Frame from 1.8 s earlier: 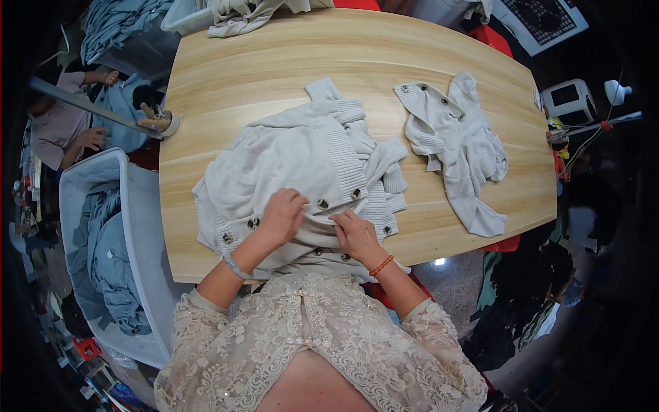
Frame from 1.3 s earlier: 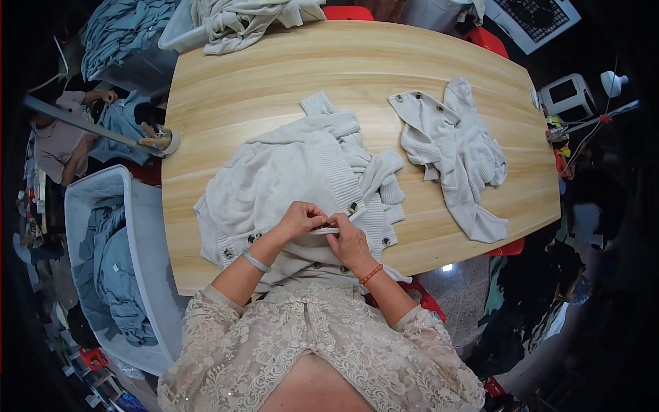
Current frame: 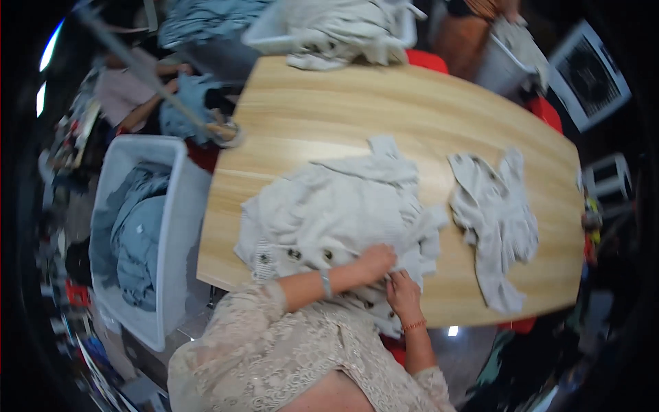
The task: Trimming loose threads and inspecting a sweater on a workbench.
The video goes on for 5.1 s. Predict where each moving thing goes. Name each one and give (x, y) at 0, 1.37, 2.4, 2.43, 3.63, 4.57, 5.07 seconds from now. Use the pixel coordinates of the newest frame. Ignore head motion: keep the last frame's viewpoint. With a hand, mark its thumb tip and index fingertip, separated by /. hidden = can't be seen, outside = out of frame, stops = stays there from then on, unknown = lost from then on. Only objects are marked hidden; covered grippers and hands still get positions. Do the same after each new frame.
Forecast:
light grey buttoned knit cardigan: (335, 216) (326, 216) (388, 258) (386, 254) hidden hidden hidden
light grey buttoned knit cardigan: hidden hidden (277, 236) (277, 236) (277, 236) (308, 249) (279, 254)
left hand: (385, 266)/(387, 262) (388, 264)/(389, 260) (388, 317)/(427, 265) (385, 315)/(421, 258) (294, 239)/(291, 224) (283, 236)/(283, 231) (277, 207)/(273, 200)
right hand: (389, 282)/(390, 277) (401, 273)/(396, 273) (424, 316)/(432, 305) (429, 323)/(435, 315) (407, 277)/(413, 263) (409, 265)/(408, 263) (433, 230)/(438, 214)

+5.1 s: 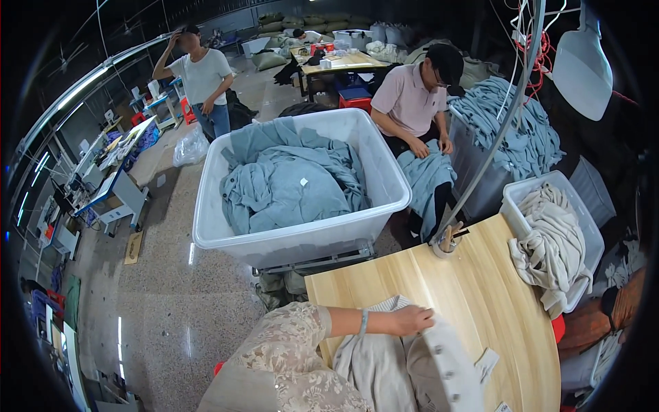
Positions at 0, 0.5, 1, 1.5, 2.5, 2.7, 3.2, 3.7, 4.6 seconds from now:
light grey buttoned knit cardigan: (417, 371) (408, 371) (419, 372) (438, 380) (425, 377) (433, 381) (425, 398) (421, 407) (411, 407)
left hand: (422, 329)/(427, 324) (389, 344)/(402, 333) (369, 335)/(381, 320) (375, 344)/(383, 342) (381, 340)/(385, 335) (381, 344)/(381, 342) (391, 332)/(402, 332) (393, 333)/(393, 332) (392, 334)/(393, 337)
right hand: outside outside/(400, 408) (384, 411)/(391, 405) (384, 382)/(402, 372) (398, 381)/(411, 372) (378, 347)/(386, 343) (373, 349)/(379, 347) (381, 347)/(387, 345) (382, 350)/(386, 351)

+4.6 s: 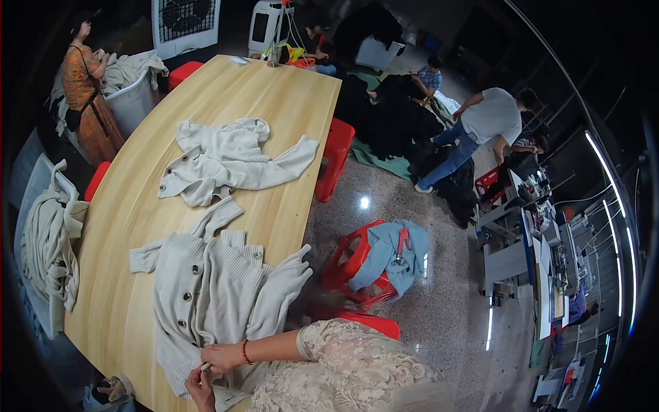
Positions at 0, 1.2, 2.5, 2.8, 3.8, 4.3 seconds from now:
light grey buttoned knit cardigan: (216, 299) (207, 317) (208, 321) (195, 321) (196, 312) (199, 317)
left hand: (202, 371)/(202, 367) (207, 352)/(199, 345) (222, 344)/(217, 335) (212, 345)/(210, 340) (206, 328)/(201, 323) (210, 318)/(211, 317)
right hand: (216, 368)/(213, 363) (230, 354)/(228, 353) (219, 337)/(214, 332) (219, 328)/(213, 332) (226, 334)/(220, 331) (219, 319)/(205, 313)

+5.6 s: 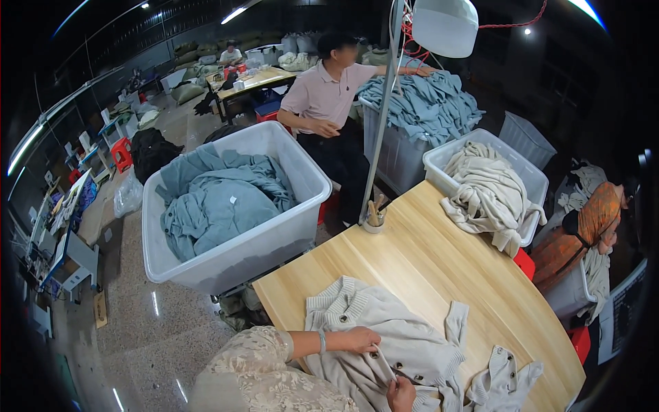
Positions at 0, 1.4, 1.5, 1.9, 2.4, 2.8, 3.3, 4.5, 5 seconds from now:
left hand: (376, 353)/(375, 348) (389, 373)/(391, 370) (388, 375)/(389, 374) (363, 356)/(366, 354) (382, 375)/(389, 371) (393, 387)/(392, 381) (391, 388)/(393, 387) (388, 393)/(398, 388) (392, 386)/(394, 381)
right hand: (389, 380)/(392, 380) (394, 377)/(394, 376) (392, 380)/(393, 378) (381, 393)/(383, 392) (377, 390)/(381, 389) (389, 391)/(395, 388) (392, 390)/(397, 383) (375, 409)/(380, 409) (386, 407)/(390, 404)

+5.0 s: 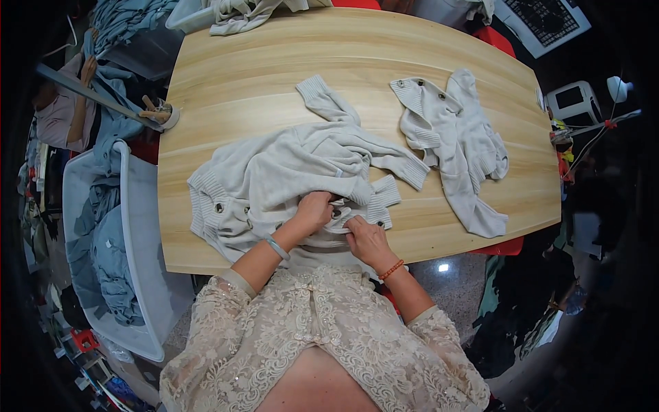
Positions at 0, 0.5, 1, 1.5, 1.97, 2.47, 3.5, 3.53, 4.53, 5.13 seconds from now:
light grey buttoned knit cardigan: (299, 180) (302, 178) (292, 179) (294, 183) (294, 182) (331, 173) (404, 208) (407, 211) (265, 8) (265, 8)
left hand: (334, 208)/(331, 201) (339, 213)/(340, 209) (340, 216)/(340, 212) (338, 219)/(340, 212) (351, 222)/(351, 212) (298, 191)/(295, 171) (390, 221)/(398, 221) (389, 218)/(396, 224) (169, 252)/(311, 124) (241, 392)/(286, 374)
right hand: (349, 234)/(349, 227) (344, 230)/(343, 221) (343, 226)/(346, 210) (358, 220)/(353, 215) (349, 223)/(351, 203) (439, 204)/(449, 166) (392, 187)/(390, 182) (392, 192)/(390, 188) (376, 208)/(376, 201) (346, 223)/(344, 214)

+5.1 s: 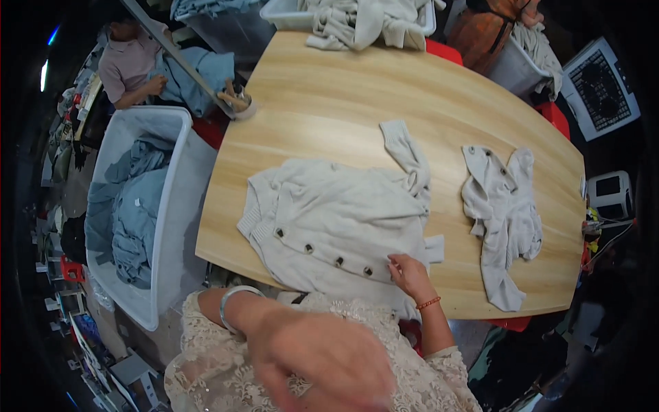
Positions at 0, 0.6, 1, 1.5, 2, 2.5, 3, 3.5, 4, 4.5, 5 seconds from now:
light grey buttoned knit cardigan: (340, 227) (338, 230) (348, 220) (349, 223) (351, 221) (344, 219) (330, 205) (325, 209) (322, 197) (319, 205) (338, 212)
left hand: outside/(369, 400) (278, 236)/(286, 229) (276, 150)/(279, 145) (277, 241)/(280, 224) (269, 229)/(271, 222) (294, 212)/(293, 208) (290, 226)/(291, 224) (304, 191)/(306, 189) (318, 207)/(318, 209) (307, 218)/(311, 215) (296, 216)/(301, 214)
right hand: (390, 267)/(391, 258) (393, 281)/(388, 263) (464, 204)/(463, 186) (404, 267)/(410, 251) (412, 281)/(413, 274) (405, 230)/(406, 213) (299, 228)/(301, 225) (312, 230)/(311, 226) (316, 219)/(317, 205) (316, 224)/(314, 215) (315, 226)/(309, 215)

